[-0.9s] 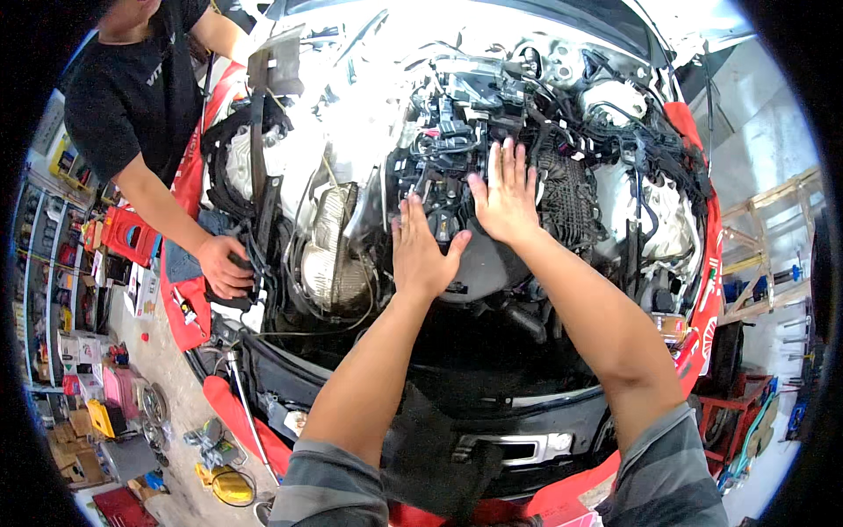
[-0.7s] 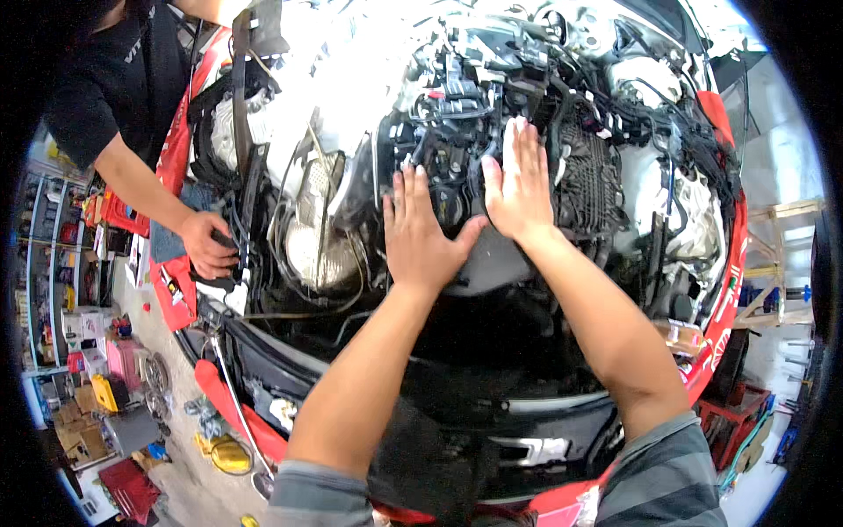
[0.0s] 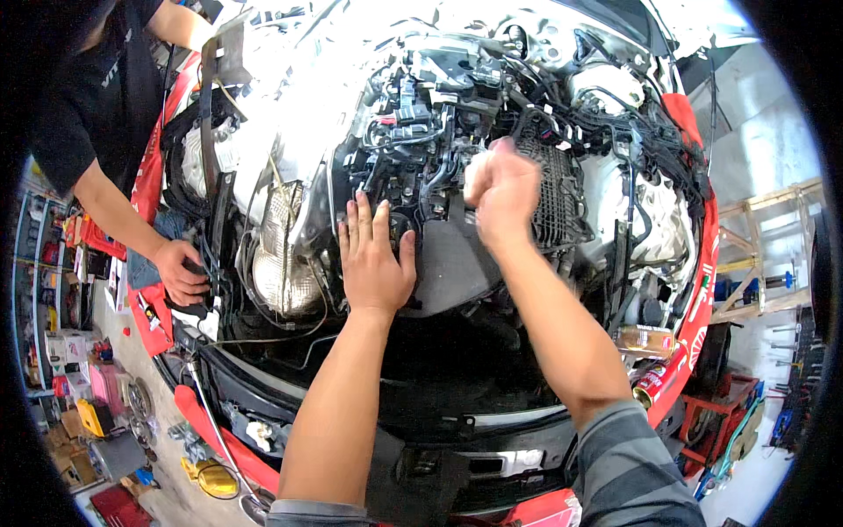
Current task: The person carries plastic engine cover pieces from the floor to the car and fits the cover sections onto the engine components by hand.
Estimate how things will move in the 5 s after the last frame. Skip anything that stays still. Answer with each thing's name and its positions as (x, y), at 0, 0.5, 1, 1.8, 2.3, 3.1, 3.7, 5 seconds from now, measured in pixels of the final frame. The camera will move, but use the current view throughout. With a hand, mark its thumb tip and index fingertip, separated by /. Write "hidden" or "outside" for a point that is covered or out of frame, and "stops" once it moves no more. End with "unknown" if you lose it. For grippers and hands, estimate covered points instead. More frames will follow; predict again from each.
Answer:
black molded engine cover piece: (421, 485) (421, 485) (421, 485) (395, 492) outside outside outside (518, 504)
left hand: (406, 229)/(380, 200) (402, 227)/(374, 198) (396, 215)/(370, 178) (355, 445)/(331, 421) outside outside outside (488, 509)/(425, 423)
right hand: (492, 143)/(488, 188) (625, 277)/(595, 304) (559, 422)/(586, 399) (525, 436)/(549, 411) outside/(542, 524) outside outside outside/(499, 515)

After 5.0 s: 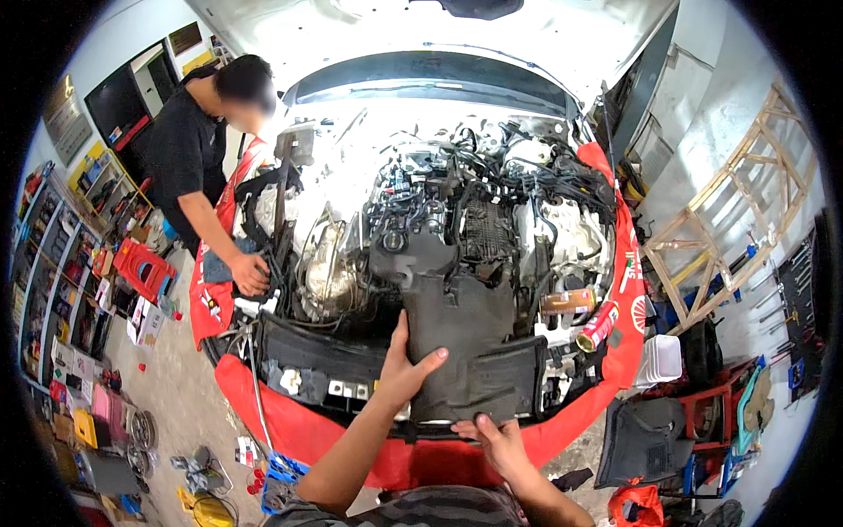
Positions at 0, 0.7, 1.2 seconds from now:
black molded engine cover piece: (461, 345) (419, 223) (394, 238)
left hand: (443, 348)/(404, 311) (417, 206)/(382, 193) (343, 210)/(329, 207)
right hand: (482, 412)/(468, 408) (435, 249)/(428, 260) (424, 255)/(421, 256)

